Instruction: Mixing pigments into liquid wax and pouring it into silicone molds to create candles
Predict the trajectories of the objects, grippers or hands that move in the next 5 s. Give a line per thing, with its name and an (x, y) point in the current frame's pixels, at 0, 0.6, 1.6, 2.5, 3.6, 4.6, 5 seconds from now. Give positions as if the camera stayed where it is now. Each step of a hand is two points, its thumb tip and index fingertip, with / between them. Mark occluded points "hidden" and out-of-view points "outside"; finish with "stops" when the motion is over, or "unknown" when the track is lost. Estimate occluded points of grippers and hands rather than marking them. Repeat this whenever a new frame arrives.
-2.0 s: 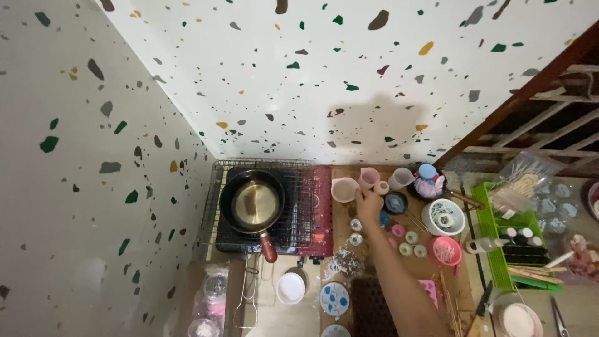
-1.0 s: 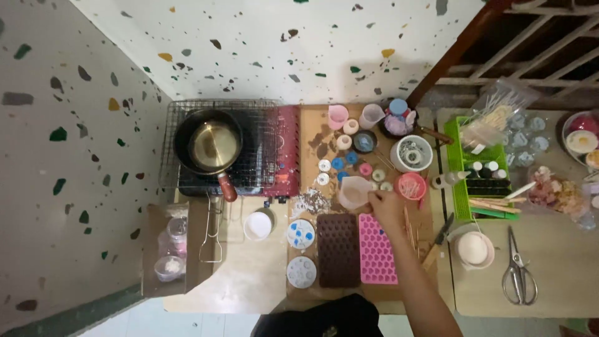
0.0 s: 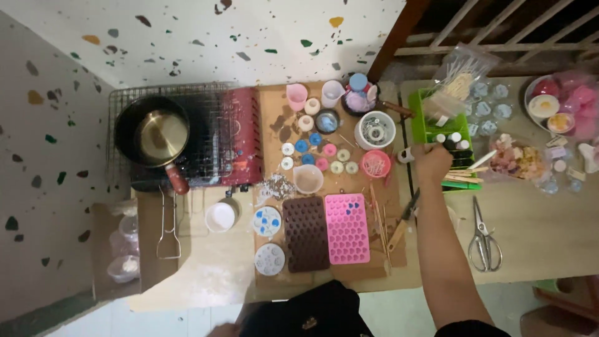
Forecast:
clear bottle with white label: (410, 154) (329, 176) (295, 162) (272, 166) (244, 189) (248, 195) (252, 198)
small white bottle cap: (400, 145) (369, 155) (383, 200) (379, 201) hidden hidden hidden
knife with wooden handle: (405, 218) (405, 218) (405, 218) (399, 211) (396, 197) stops
right hand: (415, 146)/(426, 151) (345, 160)/(359, 165) (382, 200)/(385, 202) (399, 212)/(395, 218) (338, 139)/(345, 137) (341, 135)/(345, 136) (341, 138)/(343, 142)

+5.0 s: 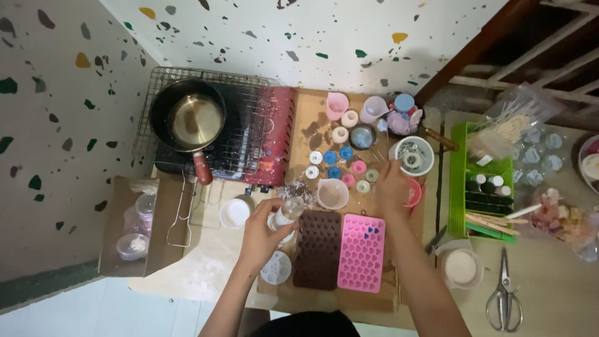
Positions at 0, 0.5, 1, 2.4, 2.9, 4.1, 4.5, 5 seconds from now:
clear bottle with white label: (286, 213) (290, 211) (293, 213) (302, 203) (308, 195) stops
small thin metal spoon: (379, 155) (379, 155) (379, 155) (375, 168) (377, 207) (352, 203) stops
left hand: (298, 226)/(287, 203) (301, 227)/(290, 204) (304, 228)/(291, 205) (310, 217)/(300, 196) (306, 210)/(304, 189) (302, 205)/(309, 190) (299, 200)/(308, 187) (300, 197)/(310, 185)
right hand: (384, 165)/(386, 169) (378, 172)/(383, 173) (377, 167)/(382, 170) (378, 177)/(377, 176) (395, 204)/(387, 208) (379, 202)/(369, 203) stops

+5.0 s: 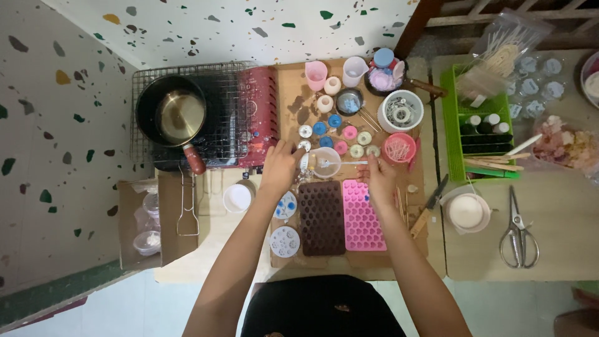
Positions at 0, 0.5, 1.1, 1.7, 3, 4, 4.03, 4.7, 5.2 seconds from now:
clear bottle with white label: (305, 162) (306, 161) (308, 160) (306, 160) (300, 163) (293, 163) stops
small thin metal spoon: (346, 163) (346, 163) (347, 162) (332, 162) hidden hidden hidden hidden (333, 152)
left hand: (296, 166)/(303, 153) (297, 166)/(305, 153) (300, 163)/(307, 153) (309, 174)/(305, 154) (309, 177)/(297, 163) (304, 178)/(291, 162) stops
right hand: (373, 155)/(364, 158) (371, 155)/(362, 159) (371, 154)/(363, 157) (337, 168)/(334, 162) (324, 161)/(326, 164) (324, 160)/(327, 164) (323, 161)/(326, 164) (326, 162)/(329, 163) (348, 156)/(343, 152)

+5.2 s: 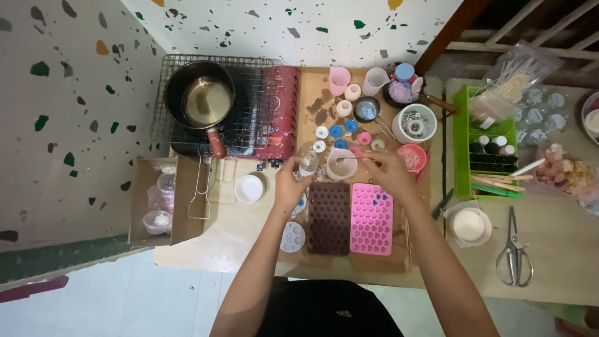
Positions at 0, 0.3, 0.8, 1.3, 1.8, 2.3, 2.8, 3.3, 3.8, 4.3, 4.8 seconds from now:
clear bottle with white label: (308, 165) (310, 165) (307, 165) (310, 161) (314, 159) (319, 160) (328, 163) stops
small thin metal spoon: (351, 158) (341, 163) hidden hidden hidden (354, 165) (369, 168) stops
left hand: (316, 179)/(305, 163) (318, 179)/(306, 163) (318, 176)/(304, 159) (319, 175)/(307, 157) (323, 175)/(312, 158) (319, 175)/(315, 155) (322, 177)/(329, 155) (322, 174)/(330, 156) (322, 171)/(332, 156) (322, 169)/(333, 156) (319, 175)/(327, 156)
right hand: (366, 163)/(361, 159) (348, 170)/(344, 168) (340, 170)/(348, 172) (340, 169)/(343, 171) (343, 168)/(341, 167) (366, 179)/(361, 175) (397, 167)/(392, 165) stops

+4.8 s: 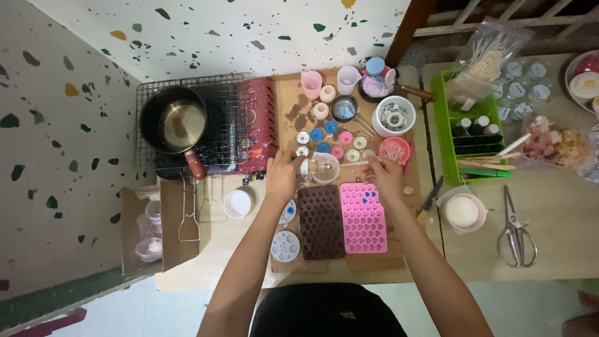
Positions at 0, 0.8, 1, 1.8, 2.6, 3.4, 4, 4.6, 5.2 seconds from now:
right hand: (372, 158)/(366, 159) (370, 157)/(364, 157) (371, 156)/(364, 156) (371, 154)/(363, 155) (371, 156)/(363, 156) (372, 155)/(365, 156) (371, 156)/(364, 156) (372, 155)/(364, 156) (356, 171)/(350, 167)

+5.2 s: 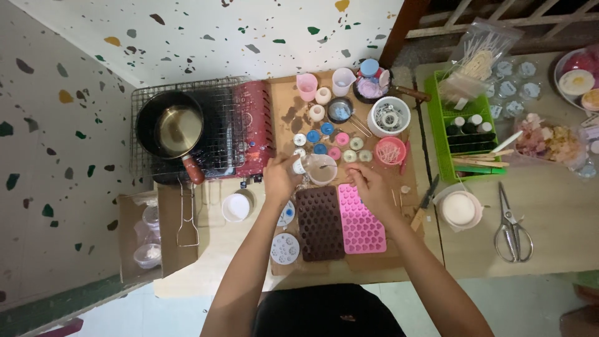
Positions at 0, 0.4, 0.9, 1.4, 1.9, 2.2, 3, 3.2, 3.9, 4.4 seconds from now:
right hand: (352, 171)/(346, 168) (357, 168)/(353, 167) (369, 158)/(361, 159) (369, 157)/(360, 159) (369, 157)/(361, 158) (370, 156)/(361, 158) (363, 164)/(356, 161) (364, 165)/(356, 163) (374, 160)/(365, 160) (372, 157)/(363, 158)

